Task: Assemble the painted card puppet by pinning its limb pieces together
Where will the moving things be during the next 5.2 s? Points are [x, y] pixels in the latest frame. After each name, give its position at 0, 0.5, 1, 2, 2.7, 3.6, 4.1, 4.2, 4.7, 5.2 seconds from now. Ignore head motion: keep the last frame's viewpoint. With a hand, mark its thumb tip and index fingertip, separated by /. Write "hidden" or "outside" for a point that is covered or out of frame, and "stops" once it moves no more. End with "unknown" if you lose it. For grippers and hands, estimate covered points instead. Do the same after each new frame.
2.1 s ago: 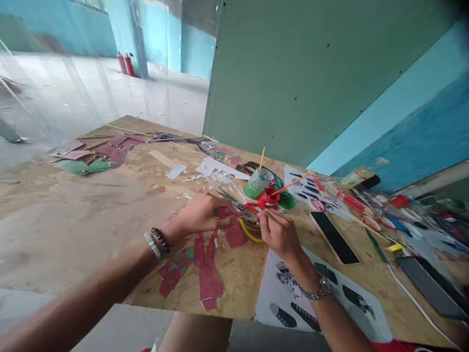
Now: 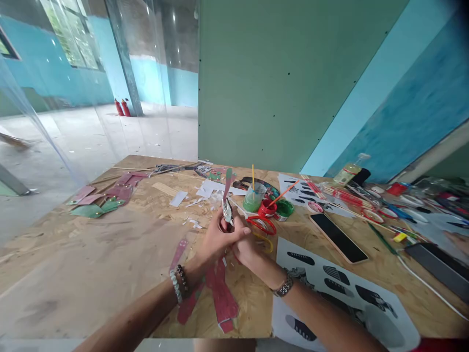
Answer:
metal hole punch pliers: [228, 214] [216, 215] [225, 217] [240, 223] [241, 218] [232, 225] [233, 226] [232, 226] [233, 224] [236, 225]
red card limb with green end: [228, 183] [213, 186] [216, 181] [219, 220] [220, 212] [222, 227] [222, 228] [221, 228] [223, 227] [221, 222]
left hand: [250, 230]/[237, 219] [233, 224]/[224, 220] [220, 206]/[218, 203] [229, 223]/[235, 222] [230, 217]/[228, 214] [225, 227]/[221, 229] [225, 225]/[222, 228] [225, 225]/[223, 228] [223, 222]/[222, 226] [224, 220]/[220, 223]
right hand: [235, 208]/[227, 227] [221, 206]/[215, 228] unknown

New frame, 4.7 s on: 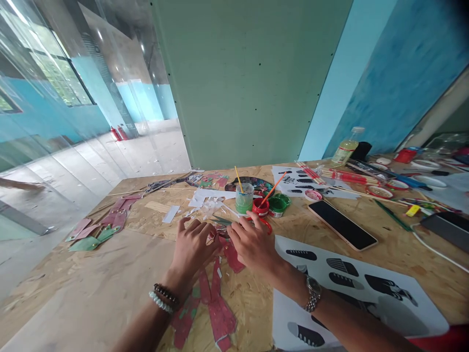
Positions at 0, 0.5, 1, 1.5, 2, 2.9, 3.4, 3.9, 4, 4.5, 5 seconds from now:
metal hole punch pliers: [224, 233] [228, 232] [232, 233] [230, 235] [230, 237] [240, 218] [238, 219] [234, 226] [234, 230] [236, 237] [234, 237]
red card limb with green end: [214, 238] [211, 233] [202, 215] [204, 217] [202, 227] [216, 223] [215, 228] [193, 224] [195, 227] [201, 230] [209, 233]
left hand: [214, 233]/[213, 237] [214, 230]/[210, 234] [210, 220]/[209, 216] [212, 227]/[213, 228] [210, 228]/[214, 228] [211, 234]/[210, 250] [222, 229]/[220, 242] [202, 226]/[201, 247] [203, 229]/[203, 247] [211, 234]/[208, 247] [209, 237]/[213, 241]
right hand: [237, 235]/[230, 235] [237, 236]/[232, 235] [228, 237]/[222, 235] [223, 240]/[217, 239] [225, 241]/[214, 236] [233, 222]/[231, 224] [229, 226]/[234, 233] [227, 232]/[230, 240] [227, 234]/[238, 244] [227, 238]/[240, 245] [230, 240]/[239, 245]

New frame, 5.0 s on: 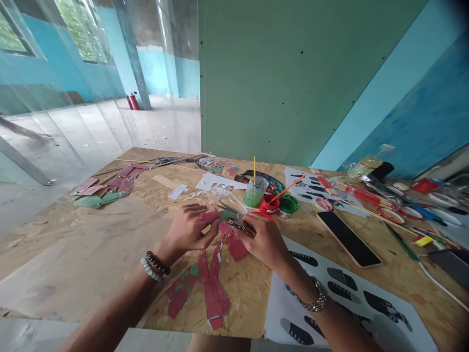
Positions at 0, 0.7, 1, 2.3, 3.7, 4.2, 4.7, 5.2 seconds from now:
metal hole punch pliers: [240, 226] [241, 225] [241, 226] [240, 227] [222, 216] [229, 214] [234, 217] [234, 218]
red card limb with green end: [218, 216] [218, 213] [217, 214] [222, 207] hidden [226, 196] [216, 204] [215, 204]
left hand: [218, 220]/[220, 224] [223, 219]/[221, 227] [222, 219]/[228, 219] [223, 217]/[215, 232] [238, 228]/[237, 227] [237, 218]/[234, 207] [226, 210]/[224, 213] [221, 212]/[216, 213]
right hand: [236, 227]/[245, 234] [238, 227]/[246, 234] [239, 227]/[246, 233] [227, 231]/[246, 244] [208, 217]/[205, 234] [216, 216]/[223, 231] [230, 218]/[234, 225] [231, 217]/[236, 223]

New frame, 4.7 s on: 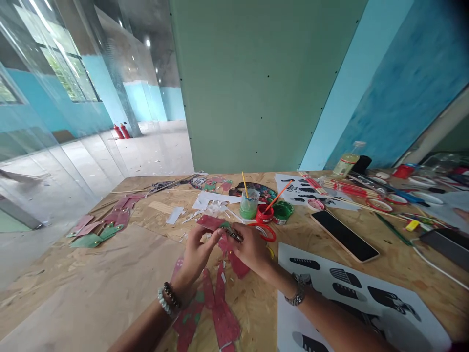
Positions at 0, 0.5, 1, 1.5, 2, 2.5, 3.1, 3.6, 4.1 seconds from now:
metal hole punch pliers: [233, 234] [233, 234] [226, 239] [212, 253] [216, 241] [218, 246] [221, 250] [221, 251] hidden
red card limb with green end: [213, 224] [212, 224] [211, 220] [212, 215] [230, 220] [232, 229] [234, 233] [234, 233] [230, 225]
left hand: [223, 229]/[222, 231] [219, 231]/[214, 232] [220, 227]/[217, 227] [208, 223]/[223, 236] [217, 231]/[217, 229] [218, 237]/[224, 235] [220, 240]/[226, 239] [220, 242]/[223, 249] unknown
right hand: [230, 235]/[234, 242] [230, 234]/[235, 239] [221, 241]/[219, 242] [215, 252]/[213, 253] [225, 235]/[226, 239] [226, 239]/[226, 242] [225, 245]/[226, 245] [225, 246]/[229, 248] [227, 238]/[228, 243]

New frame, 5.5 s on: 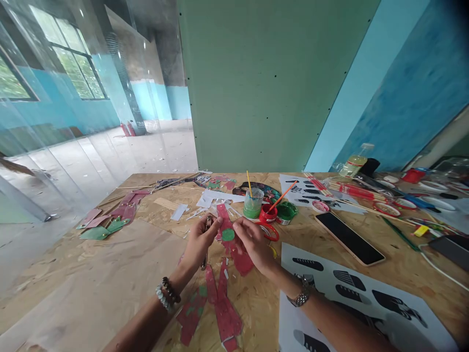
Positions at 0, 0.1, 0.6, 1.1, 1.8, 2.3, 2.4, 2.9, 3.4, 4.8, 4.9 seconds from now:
metal hole punch pliers: [206, 242] [206, 241] [202, 234] [204, 240] [180, 229] [168, 223] [165, 225] [162, 224] [158, 225] [169, 225] [169, 225]
red card limb with green end: [225, 222] [223, 223] [219, 228] [220, 250] [216, 255] [213, 263] stops
narrow pink card limb: [180, 269] [180, 269] [180, 269] [180, 269] [180, 269] [180, 269] [180, 269] [180, 269] [180, 269] [186, 262] [185, 262]
translucent plastic sheet: [104, 286] [104, 286] [104, 286] [104, 286] [104, 286] [104, 286] [104, 286] [21, 349] [50, 330] [77, 305] [77, 305]
left hand: [223, 216]/[214, 230] [222, 215]/[213, 229] [219, 215]/[211, 227] [224, 237]/[211, 246] [186, 198]/[191, 207] [167, 196]/[174, 202] [161, 197]/[170, 202] [158, 198]/[165, 203] [146, 199]/[153, 204] [165, 201]/[165, 206] [165, 201]/[165, 205]
right hand: [233, 222]/[234, 234] [228, 227]/[231, 237] [222, 237]/[226, 246] [230, 227]/[232, 234] [223, 242]/[227, 250] [207, 251]/[208, 254] [200, 256]/[201, 252] [199, 240]/[196, 247] [185, 262]/[184, 255] [201, 255]/[202, 258] [201, 254]/[203, 258]

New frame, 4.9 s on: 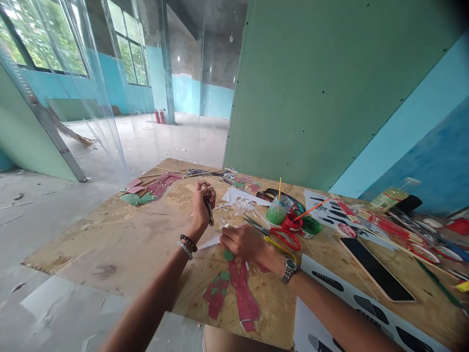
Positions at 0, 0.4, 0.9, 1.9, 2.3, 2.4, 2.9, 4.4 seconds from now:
metal hole punch pliers: [208, 206] [214, 210] [240, 220] [243, 227] [255, 231] [254, 231] [254, 236] [269, 226]
narrow pink card limb: [210, 243] [233, 237] [263, 229] [254, 215] [261, 219] [262, 221] [240, 204] [251, 221]
left hand: [210, 185]/[206, 189] [223, 190]/[223, 193] [256, 227]/[251, 229] [254, 208]/[248, 216] [263, 216]/[252, 223] [265, 218]/[253, 225] [239, 198]/[236, 202] [251, 223]/[250, 225]
right hand: [224, 241]/[224, 246] [244, 234]/[244, 237] [262, 221]/[261, 228] [236, 252]/[240, 237] [247, 242]/[250, 254] [248, 241]/[252, 255] [248, 246]/[245, 249] [278, 229]/[279, 232]

